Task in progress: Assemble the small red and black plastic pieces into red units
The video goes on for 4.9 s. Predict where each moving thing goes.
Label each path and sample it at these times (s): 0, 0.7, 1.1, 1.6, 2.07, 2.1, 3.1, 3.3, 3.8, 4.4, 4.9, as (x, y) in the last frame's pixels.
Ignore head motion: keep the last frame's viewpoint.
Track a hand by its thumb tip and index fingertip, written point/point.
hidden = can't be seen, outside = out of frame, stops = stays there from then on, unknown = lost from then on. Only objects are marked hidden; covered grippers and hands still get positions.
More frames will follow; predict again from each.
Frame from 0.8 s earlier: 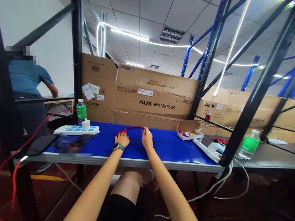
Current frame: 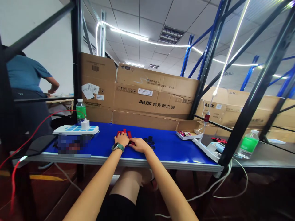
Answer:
red webbing strap: (130, 138) (135, 143) (135, 143) (135, 143) (135, 143) (135, 143) (135, 143) (135, 143) (135, 143) (133, 144) (148, 131)
black plastic buckle: hidden hidden hidden hidden hidden hidden hidden hidden (137, 135) (129, 129) (128, 128)
left hand: (127, 136)/(127, 135) (132, 138)/(131, 135) (130, 137)/(131, 135) (132, 140)/(135, 136) (132, 140)/(134, 136) (132, 140)/(134, 136) (134, 139)/(137, 139) (134, 137)/(136, 136) (134, 139)/(136, 138) (129, 131)/(130, 129) (127, 129)/(129, 127)
right hand: (130, 145)/(128, 141) (140, 138)/(146, 134) (146, 137)/(145, 135) (133, 141)/(132, 136) (133, 142)/(132, 136) (133, 142)/(132, 137) (143, 139)/(142, 138) (142, 137)/(140, 136) (139, 137)/(137, 132) (135, 142)/(133, 141) (148, 131)/(146, 127)

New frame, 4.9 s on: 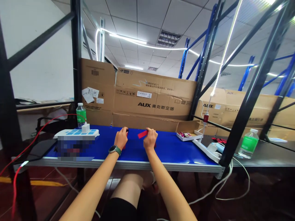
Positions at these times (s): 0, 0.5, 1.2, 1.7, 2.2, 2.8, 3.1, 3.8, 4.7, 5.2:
red webbing strap: (146, 133) (153, 137) (151, 143) (149, 143) (148, 142) (133, 139) (133, 139) (133, 139) (130, 136) (130, 135)
black plastic buckle: (127, 131) (129, 132) (135, 137) (135, 139) (135, 139) (135, 138) (135, 139) (135, 138) (131, 135) (126, 134)
left hand: (127, 132)/(129, 130) (129, 133)/(132, 132) (133, 137)/(136, 137) (134, 139)/(135, 139) (133, 140)/(135, 139) (134, 139)/(133, 138) (135, 141)/(135, 139) (134, 140)/(135, 139) (130, 134)/(129, 134) (123, 133)/(124, 133)
right hand: (147, 133)/(146, 129) (151, 135)/(149, 131) (142, 138)/(138, 138) (139, 141)/(136, 141) (136, 141)/(134, 140) (137, 137)/(136, 139) (136, 138)/(137, 138) (137, 140)/(137, 137) (133, 139)/(133, 134) (138, 138)/(137, 133)

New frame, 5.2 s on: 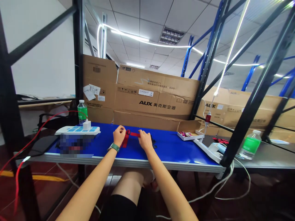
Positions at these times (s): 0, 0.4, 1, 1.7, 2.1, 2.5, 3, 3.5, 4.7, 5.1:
red webbing strap: (132, 134) (132, 142) (134, 139) (136, 137) (137, 138) (137, 137) (132, 135) (134, 135) (139, 139) (139, 141)
black plastic buckle: hidden hidden hidden hidden (158, 141) (157, 141) (144, 127) (136, 135) (136, 140) (135, 140)
left hand: (124, 131)/(125, 131) (127, 133)/(129, 133) (139, 144)/(139, 142) (138, 138)/(138, 138) (137, 138)/(138, 138) (138, 139)/(138, 138) (135, 136)/(136, 135) (133, 136)/(134, 134) (136, 141)/(136, 135) (134, 140)/(135, 138)
right hand: (139, 136)/(138, 132) (146, 135)/(146, 133) (151, 139)/(150, 135) (158, 140)/(159, 139) (161, 142)/(159, 139) (158, 143)/(158, 140) (145, 127)/(145, 128) (137, 136)/(135, 137) (148, 133)/(148, 130) (144, 133)/(142, 132)

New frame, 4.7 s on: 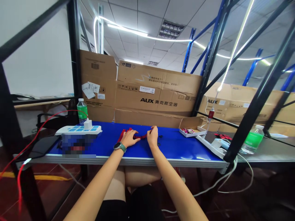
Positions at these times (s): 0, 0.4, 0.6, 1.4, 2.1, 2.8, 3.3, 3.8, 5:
red webbing strap: (142, 138) (142, 139) (140, 137) (138, 136) (138, 137) (142, 131) (142, 133) (139, 130) (139, 132)
left hand: (139, 140)/(139, 134) (137, 139)/(138, 136) (136, 134)/(138, 134) (137, 134)/(138, 134) (136, 133)/(138, 134) (139, 136)/(140, 137) (142, 139)/(139, 135) (139, 133)/(138, 129) (138, 133)/(139, 132)
right hand: (151, 131)/(151, 128) (147, 131)/(145, 130) (144, 132)/(141, 132) (140, 136)/(139, 137) (140, 134)/(138, 133) (142, 132)/(143, 128) (143, 131)/(145, 129) (141, 131)/(140, 130) (140, 132)/(139, 133)

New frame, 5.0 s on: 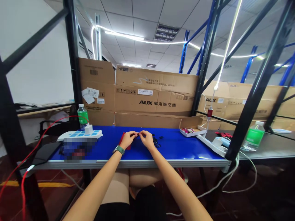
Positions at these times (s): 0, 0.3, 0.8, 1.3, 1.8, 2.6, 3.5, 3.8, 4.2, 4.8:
red webbing strap: (129, 147) (129, 147) (129, 147) (129, 147) (129, 147) (129, 147) (129, 147) (129, 147) (129, 147) (138, 149)
left hand: (138, 135)/(139, 134) (137, 135)/(139, 134) (136, 134)/(138, 133) (139, 136)/(138, 134) (137, 133)/(139, 134) (135, 133)/(136, 133) (132, 132)/(133, 133) (135, 137)/(137, 136) (134, 138)/(138, 138) (139, 142)/(140, 142)
right hand: (140, 134)/(139, 135) (140, 134)/(138, 136) (140, 135)/(138, 135) (139, 135)/(140, 135) (141, 133)/(143, 132) (140, 133)/(141, 132) (139, 134)/(139, 133) (141, 139)/(142, 135) (142, 137)/(141, 135) (155, 136)/(154, 136)

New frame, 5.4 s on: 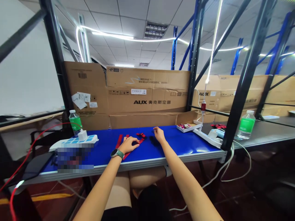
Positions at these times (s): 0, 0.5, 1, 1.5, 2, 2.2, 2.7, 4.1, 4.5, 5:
red webbing strap: (134, 147) (134, 149) (141, 137) (147, 127) (138, 135) (136, 137) (137, 136) (144, 145) (137, 138) (131, 144)
black plastic buckle: (154, 128) (137, 132) (122, 131) (131, 137) (133, 137) (133, 137) (135, 137) (137, 137) (136, 137) (134, 137)
left hand: (139, 145)/(139, 144) (137, 138)/(136, 132) (124, 131)/(122, 128) (130, 134)/(132, 136) (133, 137)/(132, 137) (134, 137)/(132, 138) (135, 138)/(134, 139) (136, 139)/(139, 139) (135, 139)/(137, 139) (132, 136)/(133, 136)
right hand: (155, 131)/(153, 129) (137, 135)/(138, 132) unknown

